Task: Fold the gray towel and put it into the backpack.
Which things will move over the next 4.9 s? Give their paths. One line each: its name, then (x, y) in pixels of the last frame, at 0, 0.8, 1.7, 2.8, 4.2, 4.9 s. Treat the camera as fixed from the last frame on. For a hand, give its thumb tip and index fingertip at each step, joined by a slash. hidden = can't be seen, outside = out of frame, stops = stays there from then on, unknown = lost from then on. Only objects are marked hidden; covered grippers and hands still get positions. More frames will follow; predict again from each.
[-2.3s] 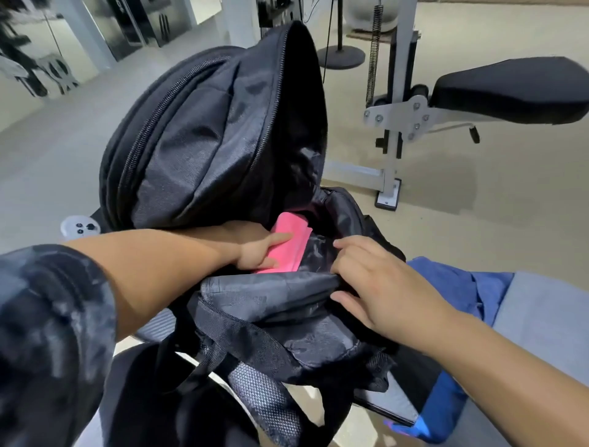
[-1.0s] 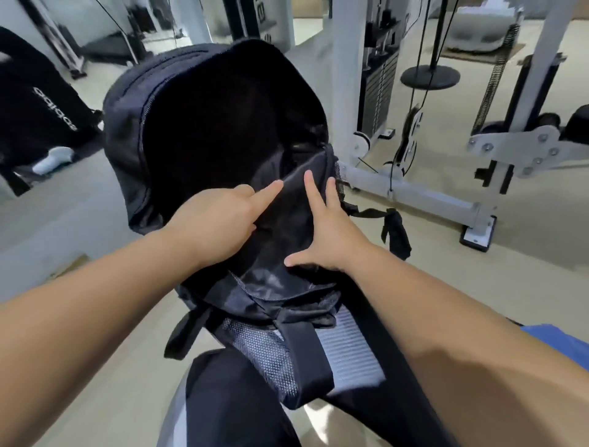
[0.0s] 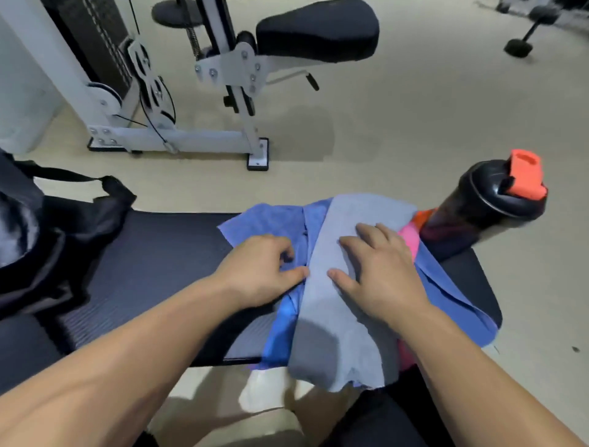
gray towel: (348, 290) (303, 291) (286, 301) (209, 297) (222, 307) (238, 314)
left hand: (307, 271)/(292, 262) (265, 243)/(259, 246) (242, 256)/(235, 270) (147, 238)/(131, 236) (154, 220)/(168, 239) (180, 229)/(161, 247)
right hand: (332, 271)/(341, 242) (345, 279)/(335, 244) (349, 273)/(357, 271) (307, 294)/(324, 276) (384, 264)/(390, 262) (362, 233)/(371, 234)

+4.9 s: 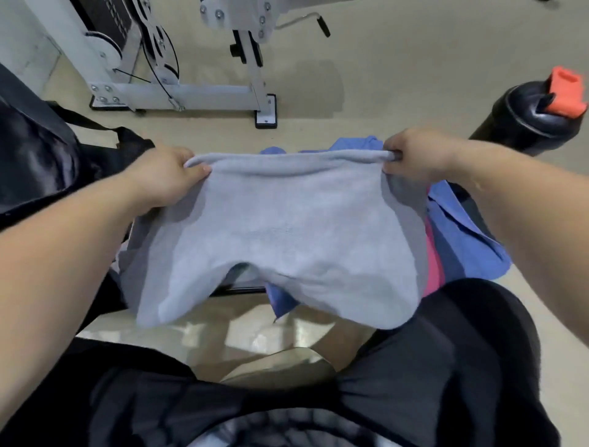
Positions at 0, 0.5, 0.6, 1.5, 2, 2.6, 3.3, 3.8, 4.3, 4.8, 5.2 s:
gray towel: (285, 226) (287, 224) (284, 226) (302, 221) (318, 212) (315, 206) (266, 234) (270, 226) (314, 219) (320, 218) (323, 232)
left hand: (209, 166)/(192, 184) (223, 154)/(212, 141) (224, 165)/(216, 148) (172, 219)/(150, 220) (208, 250)/(201, 227) (201, 262)/(189, 260) (133, 245)/(91, 254) (224, 269)/(193, 280) (338, 276)/(316, 279) (361, 291)/(336, 287) (246, 249)/(213, 263)
right hand: (387, 169)/(398, 168) (351, 149)/(352, 129) (304, 181)/(310, 157) (245, 280)/(249, 201) (228, 217)/(211, 204) (206, 239)/(225, 214) (177, 121)/(178, 131) (231, 124)/(206, 134) (319, 166)/(321, 142) (344, 160)/(331, 153) (251, 183)/(247, 171)

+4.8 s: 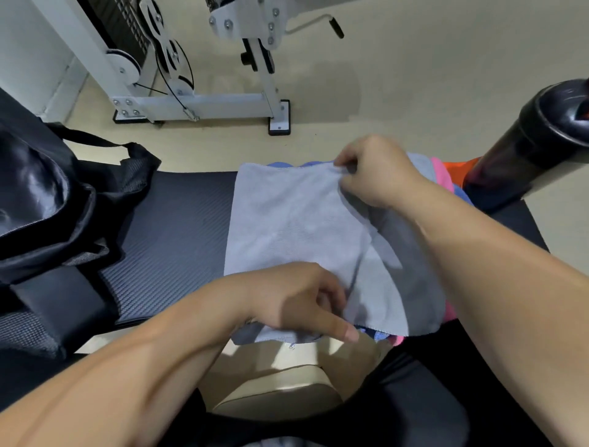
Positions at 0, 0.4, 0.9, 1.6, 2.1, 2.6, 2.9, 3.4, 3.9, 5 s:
gray towel: (318, 240) (322, 253) (318, 224) (300, 222) (237, 237) (235, 243) (238, 245) (233, 245) (223, 232) (270, 242)
left hand: (358, 328)/(332, 319) (239, 271)/(204, 287) (205, 277)/(187, 277) (209, 296)/(180, 304) (125, 295)/(94, 288) (276, 322)/(248, 287) (268, 335)/(255, 288) (246, 314)/(244, 310) (253, 317)/(249, 315) (311, 262)/(297, 267)
right hand: (348, 174)/(333, 166) (245, 201)/(243, 188) (197, 191)/(219, 185) (195, 219)/(199, 195) (134, 242)/(141, 203) (289, 224)/(298, 191) (283, 226)/(295, 187) (238, 213)/(252, 198) (270, 183)/(259, 158) (342, 181)/(346, 164)

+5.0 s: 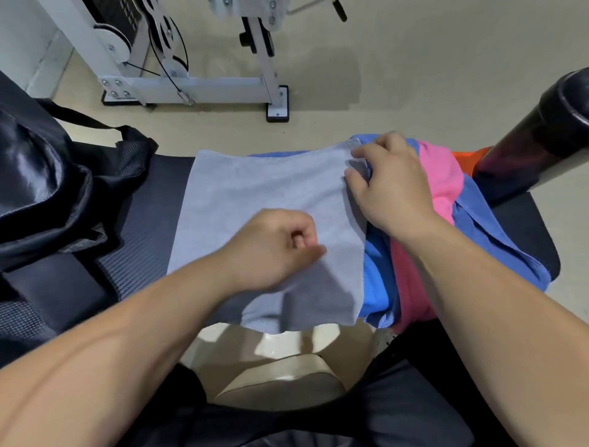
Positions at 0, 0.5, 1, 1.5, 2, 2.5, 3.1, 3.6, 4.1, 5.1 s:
gray towel: (276, 230) (275, 242) (272, 241) (264, 242) (235, 270) (256, 247) (246, 264) (265, 249) (269, 187) (260, 220)
left hand: (322, 250)/(308, 255) (233, 166)/(222, 156) (196, 165)/(188, 163) (155, 175)/(161, 171) (100, 213)/(78, 199) (176, 175)/(164, 171) (129, 215)/(161, 188) (167, 172)/(155, 176) (180, 114)/(176, 111) (175, 227)/(171, 231)
right hand: (352, 168)/(356, 151) (338, 165)/(335, 153) (351, 165)/(344, 166) (356, 173)/(356, 165) (368, 192)/(369, 189) (351, 165)/(356, 162) (397, 232)/(379, 218) (367, 167)/(366, 168) (363, 117)/(356, 115) (321, 259)/(340, 260)

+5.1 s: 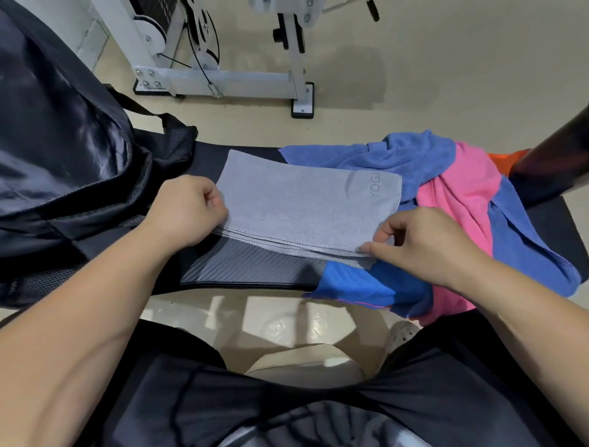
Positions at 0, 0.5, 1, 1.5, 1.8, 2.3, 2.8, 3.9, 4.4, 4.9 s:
gray towel: (304, 207) (298, 213) (308, 220) (317, 230) (295, 218) (275, 222) (317, 227) (323, 233) (315, 230) (264, 235)
left hand: (222, 211)/(219, 214) (218, 217)/(205, 217) (245, 199)/(226, 203) (243, 227)/(254, 196) (225, 216)/(231, 177) (229, 206)/(234, 161) (354, 216)/(355, 195) (313, 216)/(296, 182) (293, 238)/(272, 228) (253, 214)/(241, 186)
right hand: (361, 247)/(379, 249) (348, 226)/(374, 236) (307, 228)/(308, 189) (305, 240)/(316, 199) (285, 236)/(305, 192) (268, 224)/(271, 195) (354, 210)/(355, 213) (348, 204)/(342, 197) (317, 203)/(313, 166) (287, 233)/(295, 179)

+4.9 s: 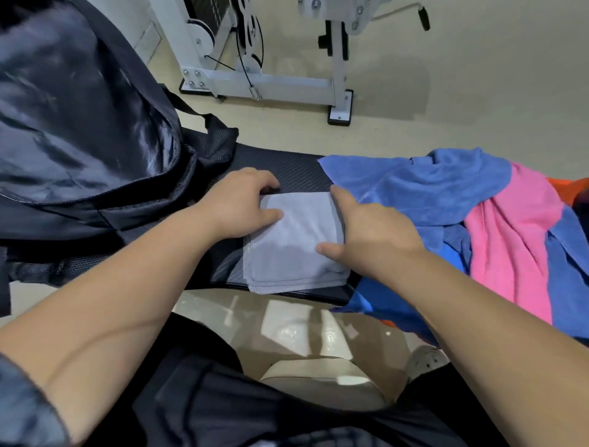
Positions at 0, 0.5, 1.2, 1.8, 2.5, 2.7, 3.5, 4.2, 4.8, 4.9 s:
black backpack: (92, 147) (92, 147) (92, 147) (92, 147) (92, 147) (92, 147) (92, 147) outside outside outside
gray towel: (296, 242) (295, 244) (297, 215) (309, 221) (301, 226) (307, 252) (312, 226) outside outside outside
left hand: (288, 220)/(278, 190) (270, 248)/(264, 219) (274, 246)/(272, 198) (304, 203)/(304, 172) (300, 218)/(293, 198) (306, 244)/(305, 214) (313, 235)/(323, 212) (7, 138)/outside outside outside
right hand: (320, 243)/(333, 188) (306, 246)/(302, 191) (314, 257)/(320, 212) (315, 192)/(317, 172) (308, 219)/(311, 186) (316, 246)/(313, 210) (323, 187)/(323, 175) (92, 87)/outside (84, 110)/(73, 83) (101, 104)/(93, 76)

